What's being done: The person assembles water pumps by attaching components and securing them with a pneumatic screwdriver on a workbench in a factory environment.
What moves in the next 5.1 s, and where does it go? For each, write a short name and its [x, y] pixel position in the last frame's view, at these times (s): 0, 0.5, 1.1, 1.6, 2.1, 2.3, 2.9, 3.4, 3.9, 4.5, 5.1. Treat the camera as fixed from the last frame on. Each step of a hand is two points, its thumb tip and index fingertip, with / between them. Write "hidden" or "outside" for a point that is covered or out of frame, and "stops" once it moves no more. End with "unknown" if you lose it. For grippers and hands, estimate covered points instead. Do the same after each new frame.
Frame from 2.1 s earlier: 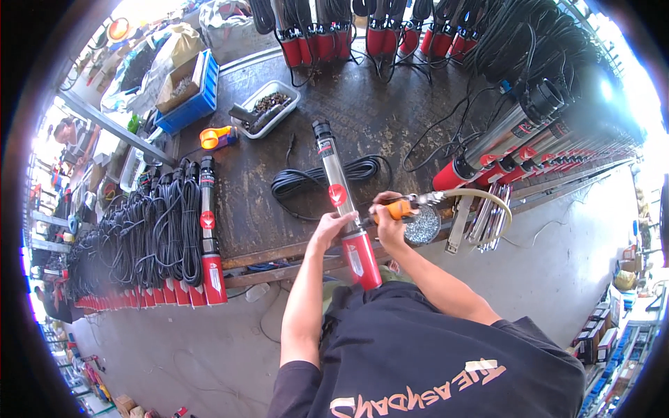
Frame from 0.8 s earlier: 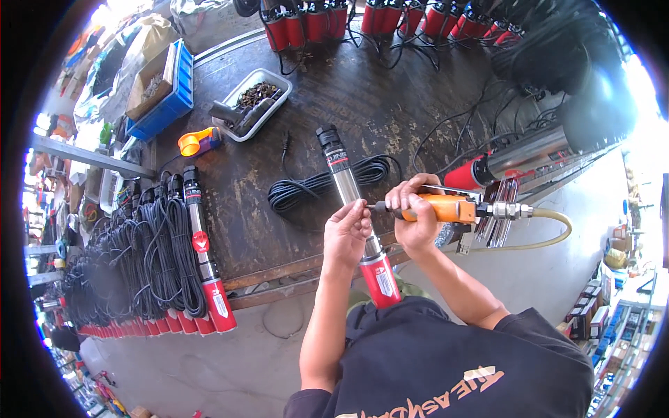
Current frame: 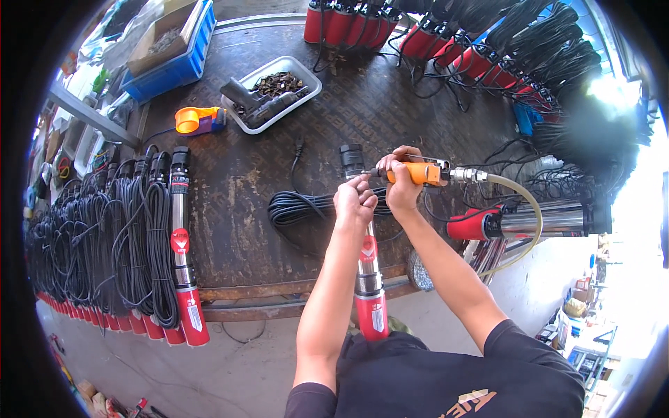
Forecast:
steel and red water pump: [365, 242] [365, 242] [365, 242] [365, 242] [365, 242] [365, 242] [365, 242] [371, 241] [371, 245] [344, 260] [313, 282]
orange pneumatic screwdriver: [416, 173] [414, 162] [415, 159] [426, 168] [445, 199] [429, 196] [399, 165] [398, 156] [420, 166] [442, 270] [444, 267]
left hand: [359, 175]/[365, 175] [349, 220]/[348, 218] [317, 237]/[321, 231] [338, 191]/[346, 200] [368, 186]/[375, 187] [364, 177]/[369, 183] [354, 172]/[367, 170] [394, 269]/[357, 255] [387, 269]/[354, 254] [348, 282]/[314, 265] [339, 297]/[299, 286]
right hand: [394, 162]/[398, 152] [392, 151]/[396, 142] [389, 148]/[391, 141] [398, 150]/[402, 139] [425, 175]/[428, 162] [412, 173]/[416, 160] [384, 150]/[387, 138] [380, 144]/[382, 138] [390, 145]/[397, 136] [444, 256]/[429, 249] [297, 200]/[287, 211]

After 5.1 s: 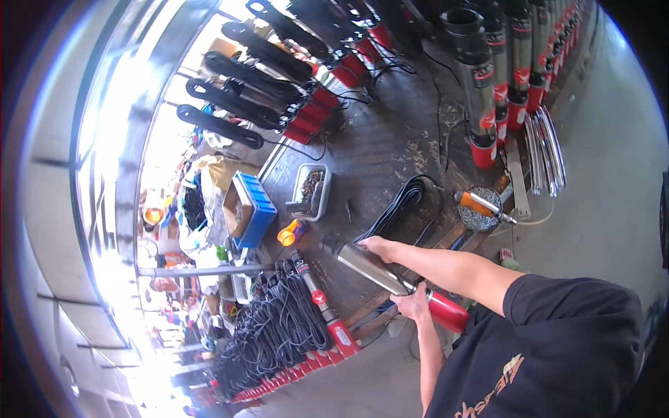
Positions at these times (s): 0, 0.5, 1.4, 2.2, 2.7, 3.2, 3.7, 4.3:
steel and red water pump: [395, 283] [409, 293] [414, 263] [417, 261] [422, 257] stops
long steel cable guard strip: hidden hidden hidden hidden [529, 159] [489, 260] [494, 257] [508, 234]
left hand: [424, 283]/[396, 292] [428, 284]/[414, 280] [433, 261]/[417, 269] [423, 275]/[415, 277] [440, 263]/[423, 260] [479, 243]/[471, 237] [485, 236]/[478, 235] [374, 188]/[383, 189]
right hand: [356, 244]/[354, 254] [360, 299]/[352, 283] [520, 181]/[521, 181] [524, 164]/[528, 163] [524, 164]/[530, 172] [486, 238]/[484, 216] [477, 230]/[479, 227] [504, 256]/[510, 254]

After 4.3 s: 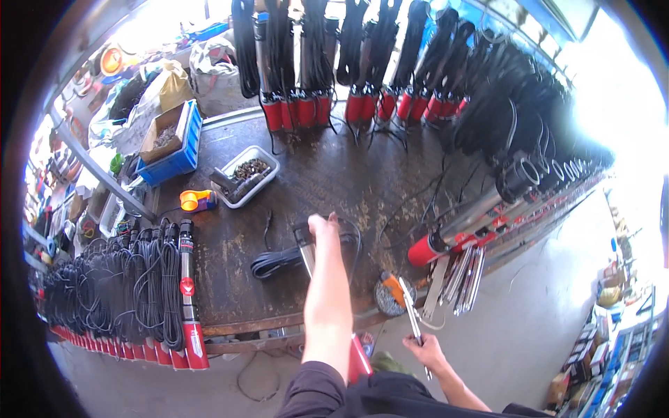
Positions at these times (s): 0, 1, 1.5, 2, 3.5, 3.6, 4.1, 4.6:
long steel cable guard strip: [416, 326] [394, 147] [332, 238] [316, 242] [320, 289] stops
left hand: [316, 213]/[320, 219] [356, 195]/[352, 216] [308, 215]/[307, 218] [301, 210]/[307, 219] [313, 259]/[291, 248] [315, 261]/[292, 250] [316, 260]/[293, 249] [318, 261]/[292, 255]
right hand: [405, 341]/[408, 342] [380, 142]/[364, 131] [318, 249]/[325, 241] [305, 249]/[315, 246] [388, 302]/[388, 300] [392, 304]/[391, 303] [394, 305]/[396, 305] [363, 282]/[361, 278]

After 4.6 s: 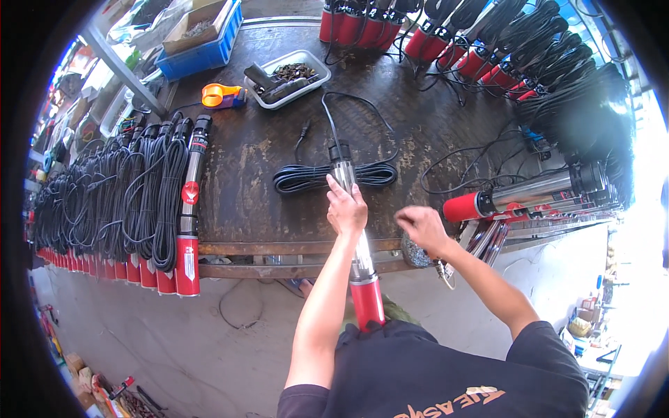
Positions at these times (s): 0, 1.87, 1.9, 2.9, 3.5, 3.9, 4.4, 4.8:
orange pneumatic screwdriver: hidden [419, 239] [419, 240] [437, 165] [397, 136] [399, 138] [394, 143] [391, 142]
right hand: [401, 222]/[399, 218] [418, 217]/[407, 219] [424, 223]/[412, 224] [412, 132]/[457, 110] [372, 131]/[374, 126] [372, 134]/[380, 125] [367, 139]/[372, 132] [365, 141]/[370, 129]

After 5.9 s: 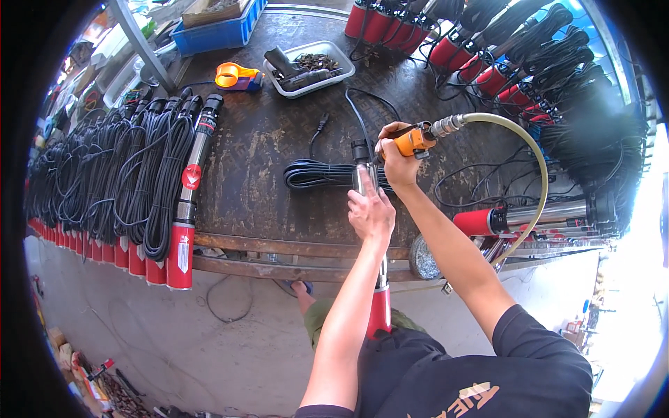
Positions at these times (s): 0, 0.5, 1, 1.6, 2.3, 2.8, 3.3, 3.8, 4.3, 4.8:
orange pneumatic screwdriver: [411, 140] [404, 143] [513, 281] [516, 332] [499, 331] [424, 285] [428, 271] [434, 283] [456, 295] [426, 266]
left hand: [380, 193]/[356, 171] [380, 193]/[349, 179] [426, 230]/[429, 213] [445, 255]/[446, 251] [423, 278]/[429, 283] [368, 266]/[375, 268] [345, 275]/[352, 271] [362, 273]/[367, 276] [377, 278]/[383, 280] [371, 263]/[377, 267]
right hand: [383, 140]/[388, 129] [376, 143]/[379, 138] [500, 254]/[515, 251] [511, 311]/[520, 308] [489, 317]/[500, 309] [406, 274]/[414, 268] [407, 260]/[414, 254] [415, 273]/[424, 263] [439, 287]/[449, 274] [407, 259]/[413, 249]

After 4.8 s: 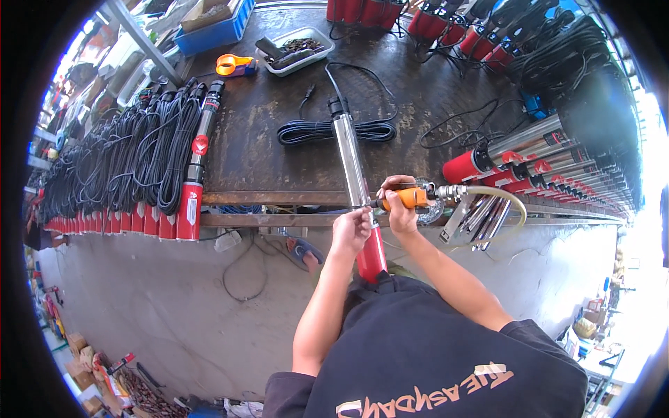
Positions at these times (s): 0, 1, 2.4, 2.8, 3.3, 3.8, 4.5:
steel and red water pump: [358, 188] [355, 193] [362, 194] [361, 192] [354, 196] [336, 194] [234, 150]
orange pneumatic screwdriver: [408, 199] [466, 227] [410, 198] [414, 199] [494, 230] [424, 189] [427, 197]
long steel cable guard strip: [358, 165] [358, 165] [358, 165] [358, 165] [358, 165] [344, 170] [241, 126]
left hand: [361, 207]/[367, 210] [367, 212]/[349, 229] [375, 210]/[361, 204] [374, 210]/[353, 204] [368, 209]/[337, 205] [353, 218]/[323, 205] [247, 179]/[222, 164]
right hand: [389, 192]/[393, 182] [463, 218]/[459, 193] [389, 192]/[395, 184] [381, 195]/[386, 188] [474, 218]/[464, 197] [428, 189]/[420, 177] [352, 154]/[350, 126]

